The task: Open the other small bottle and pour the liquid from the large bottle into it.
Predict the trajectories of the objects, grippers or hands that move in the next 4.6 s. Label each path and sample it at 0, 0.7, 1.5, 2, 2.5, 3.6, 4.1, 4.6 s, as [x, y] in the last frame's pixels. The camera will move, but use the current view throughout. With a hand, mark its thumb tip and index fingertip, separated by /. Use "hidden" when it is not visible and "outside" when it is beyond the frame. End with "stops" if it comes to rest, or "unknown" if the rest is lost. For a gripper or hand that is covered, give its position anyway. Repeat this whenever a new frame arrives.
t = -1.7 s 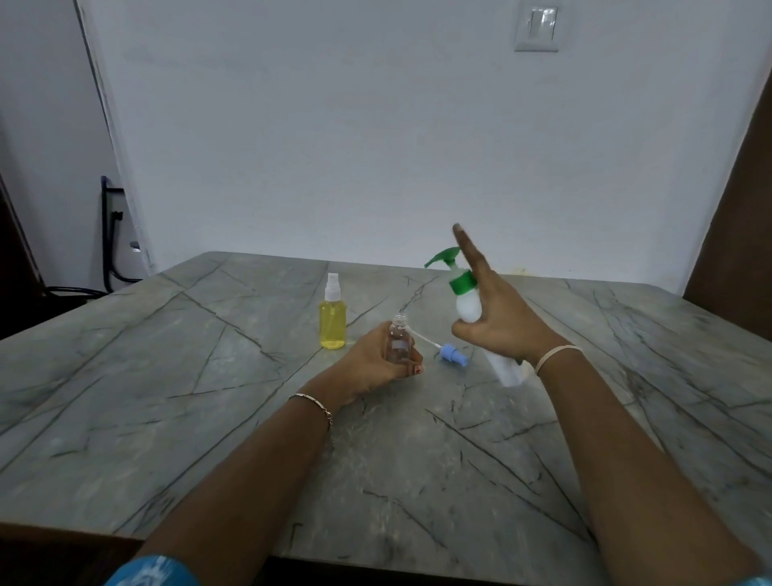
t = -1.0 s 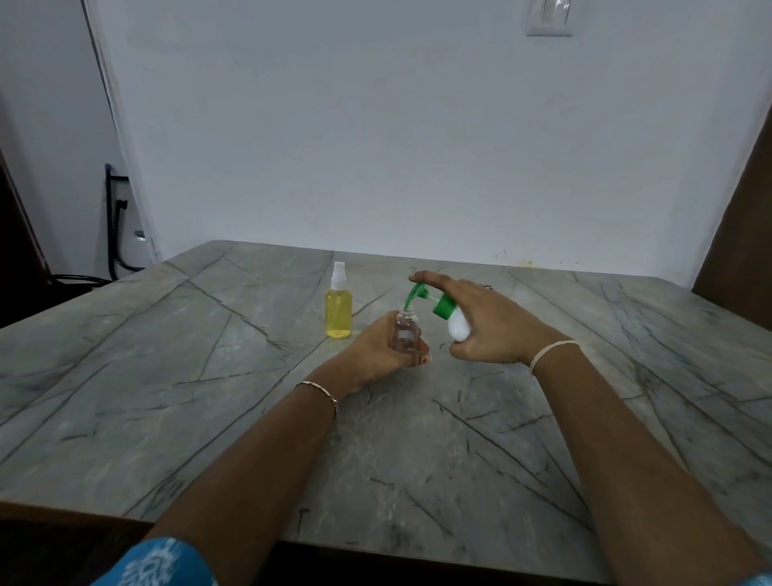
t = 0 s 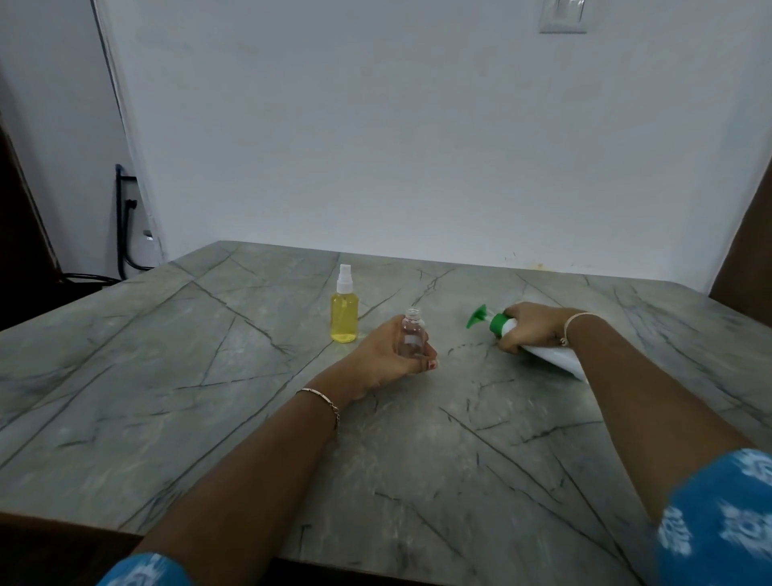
large white pump bottle with green top: [539, 344] [482, 339] [423, 320] [449, 312] [497, 319] [485, 343] stops
small clear bottle: [413, 337] [413, 341] [427, 363] [414, 351] stops
blue spray cap with tube: hidden [443, 346] [355, 337] hidden hidden hidden hidden hidden
left hand: [435, 364]/[426, 338] [436, 373]/[432, 344] [431, 402]/[446, 374] [431, 388]/[439, 356] [434, 375]/[432, 346] [435, 374]/[432, 345] [440, 352]/[435, 342] [432, 370]/[429, 347]
right hand: [506, 352]/[502, 338] [442, 334]/[438, 335] [396, 309]/[371, 322] [429, 294]/[408, 277] [474, 299]/[489, 226] [449, 353]/[427, 293] [452, 355]/[423, 281] [446, 354]/[425, 292]

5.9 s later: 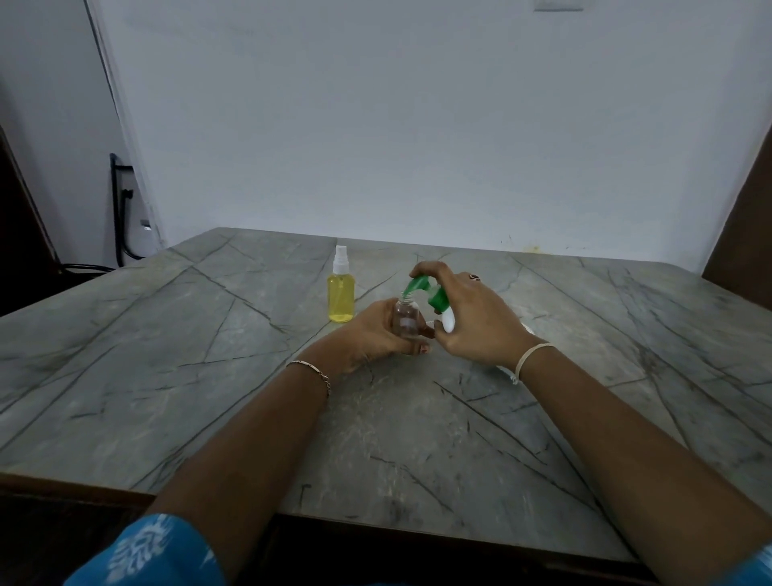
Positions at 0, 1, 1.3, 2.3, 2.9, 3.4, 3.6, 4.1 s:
left hand: [425, 351]/[427, 324] [427, 357]/[429, 319] [427, 358]/[428, 321] [431, 328]/[432, 312] [431, 330]/[434, 311] [433, 331]/[430, 311] stops

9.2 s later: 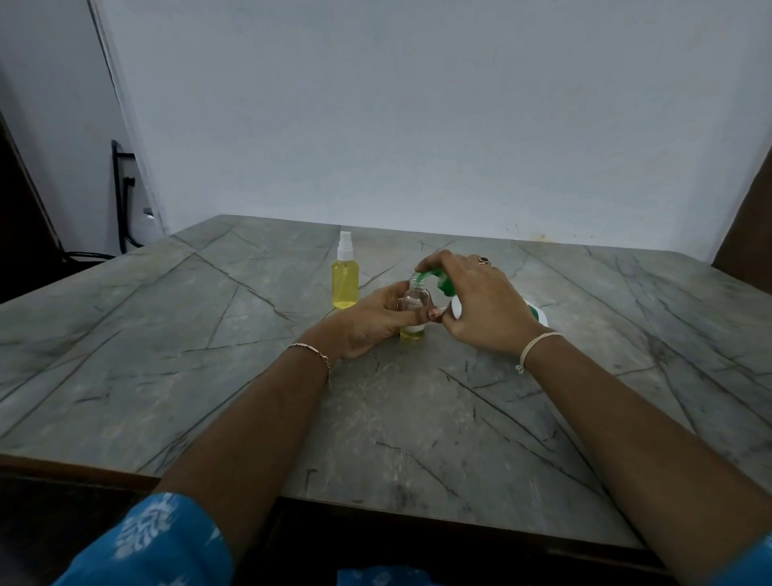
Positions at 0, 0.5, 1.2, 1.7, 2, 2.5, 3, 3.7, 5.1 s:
left hand: [442, 316]/[441, 303] [439, 318]/[440, 301] [438, 317]/[439, 302] [441, 314]/[440, 300] [440, 315]/[440, 297] [448, 314]/[439, 297] [438, 317]/[439, 299] [439, 315]/[439, 300] [435, 295]/[436, 291]

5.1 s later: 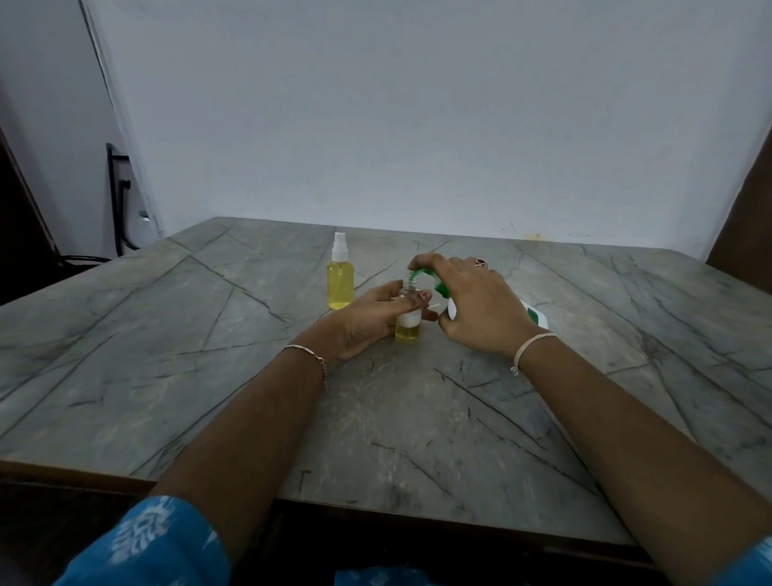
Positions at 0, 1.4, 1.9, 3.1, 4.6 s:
left hand: [429, 295]/[431, 291] [424, 344]/[431, 302] stops

